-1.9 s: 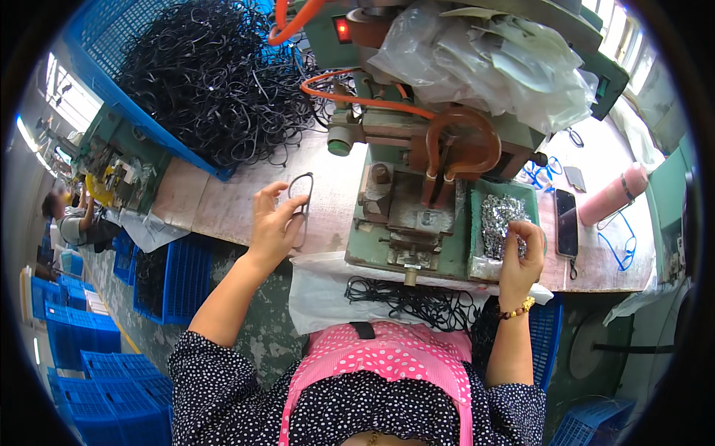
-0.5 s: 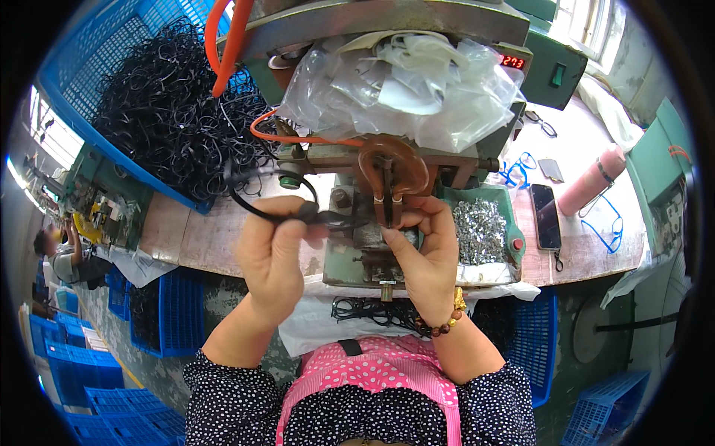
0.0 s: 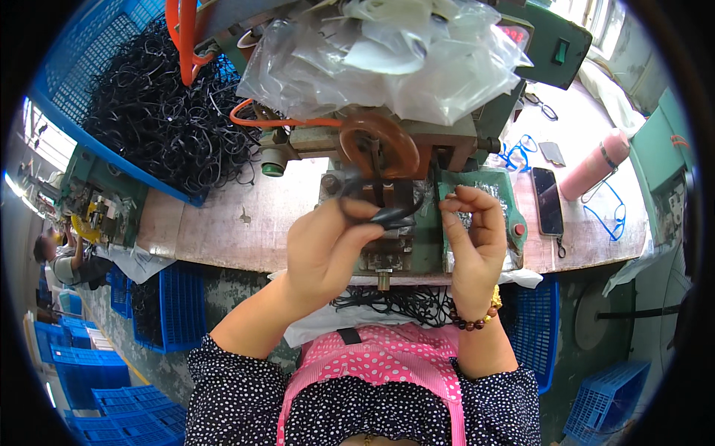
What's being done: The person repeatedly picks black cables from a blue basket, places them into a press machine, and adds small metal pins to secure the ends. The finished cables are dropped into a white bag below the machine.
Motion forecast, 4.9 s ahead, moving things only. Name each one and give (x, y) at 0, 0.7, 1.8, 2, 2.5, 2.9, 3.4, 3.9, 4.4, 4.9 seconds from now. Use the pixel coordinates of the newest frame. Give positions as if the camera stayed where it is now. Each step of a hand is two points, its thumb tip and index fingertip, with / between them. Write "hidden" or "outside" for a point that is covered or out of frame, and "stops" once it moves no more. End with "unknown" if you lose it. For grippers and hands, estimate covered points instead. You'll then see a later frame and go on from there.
black eyeglass frame: (382, 201) (381, 208) (457, 209) (457, 209) (457, 209) (457, 209) (457, 209) hidden hidden hidden
tangled bunch of black eyeglass frames: hidden hidden (196, 132) (196, 132) (217, 115) (233, 121) (273, 137) (252, 118) (262, 122) (272, 124)
left hand: (366, 229)/(367, 219) (379, 236)/(373, 221) (230, 155)/(196, 137) (238, 168)/(204, 137) (220, 130)/(214, 110) (250, 136)/(248, 111) (299, 164)/(308, 145) (218, 82)/(208, 68) (260, 148)/(247, 106) (267, 146)/(253, 111)
right hand: (446, 216)/(459, 191) (475, 229)/(479, 217) (484, 225)/(485, 212) (484, 222)/(485, 212) (486, 224)/(489, 217) (488, 232)/(495, 214) (492, 230)/(497, 217) (490, 229)/(502, 212) (489, 228)/(499, 212) (492, 232)/(500, 218)

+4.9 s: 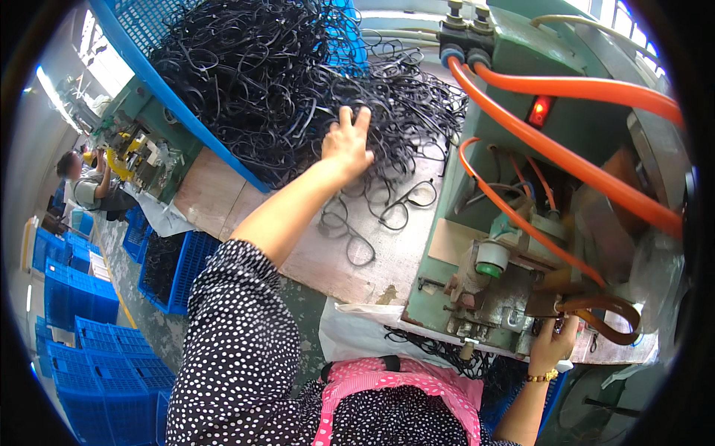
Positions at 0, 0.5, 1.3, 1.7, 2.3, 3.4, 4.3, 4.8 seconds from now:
black eyeglass frame: hidden (265, 232) (269, 220) (299, 241) (299, 241) (304, 250) (373, 293) (365, 278)
blue plastic crate of black frames: (229, 67) (229, 67) (229, 67) (216, 79) (213, 70) (222, 68) stops
tangled bunch of black eyeglass frames: (369, 128) (357, 120) (372, 144) stops
left hand: (366, 154)/(364, 111) (338, 66)/(315, 43) (289, 218)/(279, 205) (236, 147)/(207, 141) (242, 146)/(208, 139) (311, 232)/(302, 235) (367, 303)/(364, 302) (341, 250)/(346, 255)
right hand: (553, 317)/(563, 306) (552, 316)/(563, 305) (557, 303)/(559, 301) (557, 307)/(560, 303) (555, 306)/(557, 305) (572, 295)/(574, 290) (565, 297)/(567, 287) (557, 303)/(558, 296)

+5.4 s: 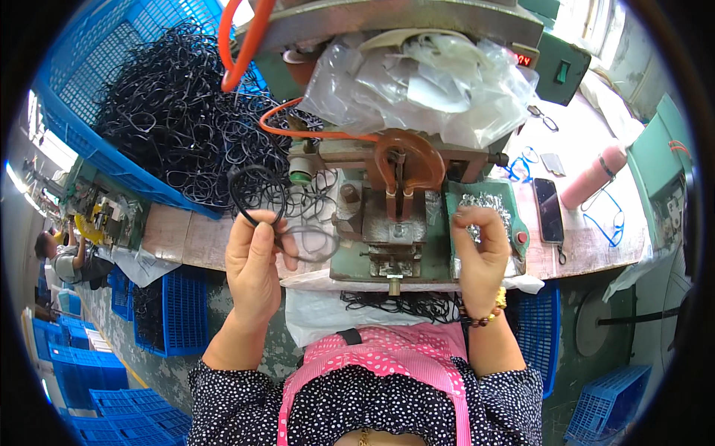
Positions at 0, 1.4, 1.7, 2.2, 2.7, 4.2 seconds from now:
black eyeglass frame: (285, 217) (433, 230) (464, 219) (460, 219) (460, 219) hidden
black eyeglass frame: hidden (285, 236) (285, 236) (305, 239) (277, 216) (295, 178)
left hand: (263, 228)/(273, 217) (407, 251)/(399, 226) (394, 242)/(389, 225) (309, 204)/(301, 201) (269, 234)/(270, 226) (282, 195)/(293, 180)
right hand: (456, 229)/(461, 222) (481, 243)/(485, 228) (479, 234)/(480, 228) (478, 233)/(481, 227) (465, 243)/(466, 233) (396, 228)/(416, 191)

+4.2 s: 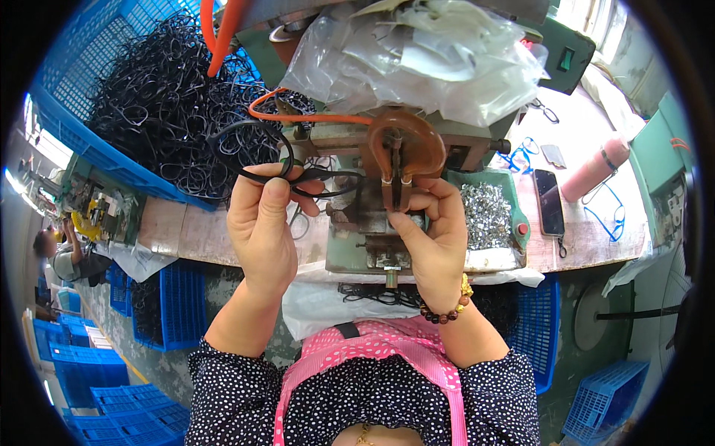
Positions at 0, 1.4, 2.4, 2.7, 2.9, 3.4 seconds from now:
black eyeglass frame: (288, 167) (397, 206) (445, 197) (441, 188) (417, 205) (311, 184)
left hand: (273, 185)/(285, 169) (381, 235)/(384, 216) (404, 233)/(393, 215) (402, 228)/(396, 212) (389, 231)/(387, 210) (330, 320)/(338, 304)
right hand: (393, 218)/(415, 180) (486, 211)/(499, 188) outside outside outside (405, 344)/(399, 337)

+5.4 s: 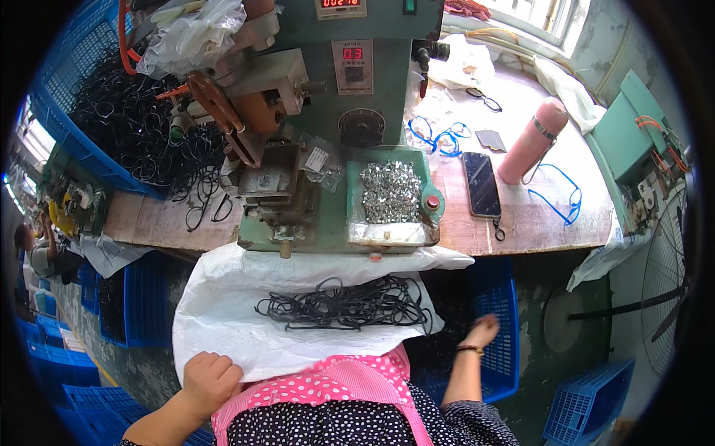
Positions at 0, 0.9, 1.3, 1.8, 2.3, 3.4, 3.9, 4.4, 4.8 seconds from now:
black eyeglass frame: (199, 207) (211, 213) (227, 191) (221, 218) (213, 225) (204, 150) (287, 180) (308, 187) (352, 182)
left hand: (237, 376)/(230, 373) (217, 227)/(212, 213) (210, 185)/(208, 188) (215, 196)/(225, 204) (198, 217)/(212, 219) (179, 150)/(186, 140) (237, 184)/(239, 171) (267, 193)/(258, 174) (269, 191)/(259, 175)
right hand: (478, 311)/(478, 307) (397, 188)/(399, 189) (387, 185)/(387, 174) (348, 183)/(340, 169) (334, 196)/(335, 183) (274, 184)/(293, 154) (304, 181)/(316, 149) (417, 200)/(418, 186) (383, 208)/(385, 204)

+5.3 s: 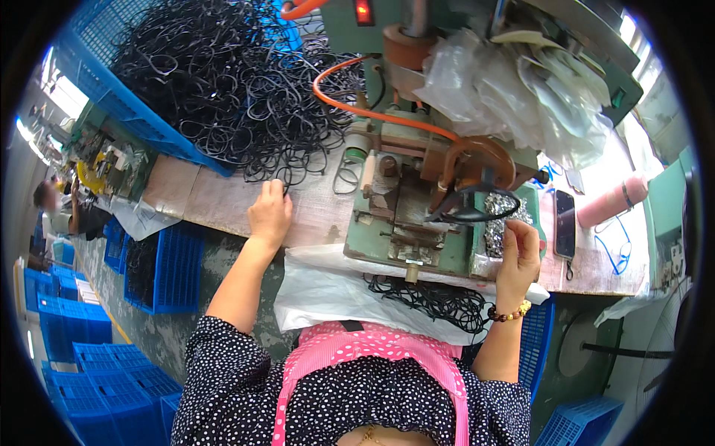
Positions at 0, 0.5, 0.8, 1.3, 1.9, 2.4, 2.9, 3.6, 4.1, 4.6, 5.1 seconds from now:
black eyeglass frame: (286, 178) (302, 187) (328, 170) (331, 140) (333, 131) (401, 208) (415, 208) (458, 209) (465, 205) stops
black eyeglass frame: hidden hidden hidden hidden hidden hidden (324, 173) (324, 173) (313, 178) (261, 170) (303, 194)
left hand: (287, 196)/(280, 186) (279, 189)/(284, 186) (317, 186)/(324, 169) (330, 163)/(343, 152) (331, 149)/(341, 136) (402, 226)/(412, 210) (421, 228)/(427, 210) (429, 231)/(428, 212) (303, 188)/(311, 182) (247, 141)/(250, 142) (298, 186)/(299, 191)
right hand: (508, 232)/(509, 225) (493, 241)/(497, 231) (492, 235)/(499, 226) (449, 217)/(462, 193) (431, 215)/(454, 174) (463, 225)/(473, 186) (548, 237)/(560, 221) (493, 227)/(498, 220) (505, 231)/(505, 225) (518, 237)/(520, 226) (522, 245)/(525, 233)

